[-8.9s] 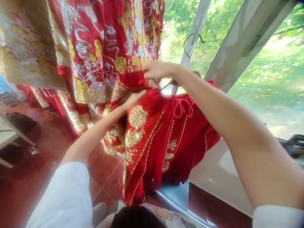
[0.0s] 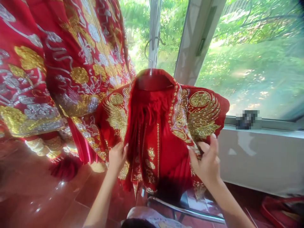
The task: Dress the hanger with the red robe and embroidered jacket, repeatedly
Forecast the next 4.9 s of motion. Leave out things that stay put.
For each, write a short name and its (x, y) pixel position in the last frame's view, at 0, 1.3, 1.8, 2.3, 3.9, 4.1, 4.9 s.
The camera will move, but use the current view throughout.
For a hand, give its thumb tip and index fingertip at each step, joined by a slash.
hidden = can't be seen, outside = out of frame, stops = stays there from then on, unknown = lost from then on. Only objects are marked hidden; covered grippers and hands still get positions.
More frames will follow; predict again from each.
red jacket with gold embroidery: (169, 127) (158, 134) (155, 130) (159, 129) (159, 120) (161, 123) (159, 128)
left hand: (129, 145)/(128, 151) (201, 104)/(197, 89) unknown

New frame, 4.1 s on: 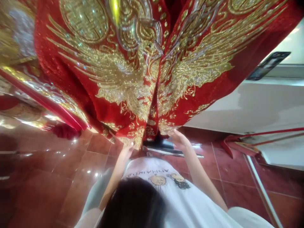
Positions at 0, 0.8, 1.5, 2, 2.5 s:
red jacket with gold embroidery: (157, 76) (154, 83) (155, 85) (155, 86) (154, 84)
left hand: (135, 142)/(134, 139) (146, 143)/(141, 136) (149, 141)/(145, 138) (146, 141)/(143, 140) (145, 142)/(142, 142)
right hand: (171, 129)/(171, 127) (152, 145)/(153, 136) (153, 140)/(154, 134) (150, 147)/(157, 154) (145, 141)/(151, 150)

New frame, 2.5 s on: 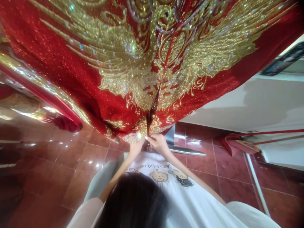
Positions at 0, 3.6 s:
red jacket with gold embroidery: (159, 76) (166, 72)
left hand: (146, 138)/(143, 138) (69, 31)/(36, 6)

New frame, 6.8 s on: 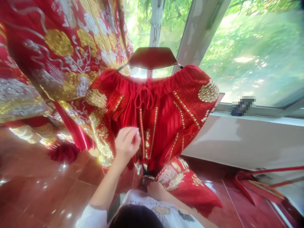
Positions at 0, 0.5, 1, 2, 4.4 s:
red drawstring robe skirt: (152, 117) (150, 119) (150, 123) (151, 123) (150, 148)
left hand: (131, 132)/(134, 129) (131, 124)/(131, 126) (140, 130)/(143, 126) (152, 130)/(138, 133) (101, 123)/(105, 124)

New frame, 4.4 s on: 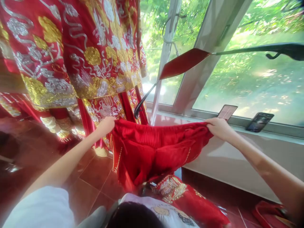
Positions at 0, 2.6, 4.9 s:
red drawstring robe skirt: (154, 149) (158, 144) (180, 130)
dark clothes hanger: (185, 62) (168, 72) (160, 67)
left hand: (112, 120)/(116, 122) (105, 96)/(105, 94) (133, 78)/(127, 82)

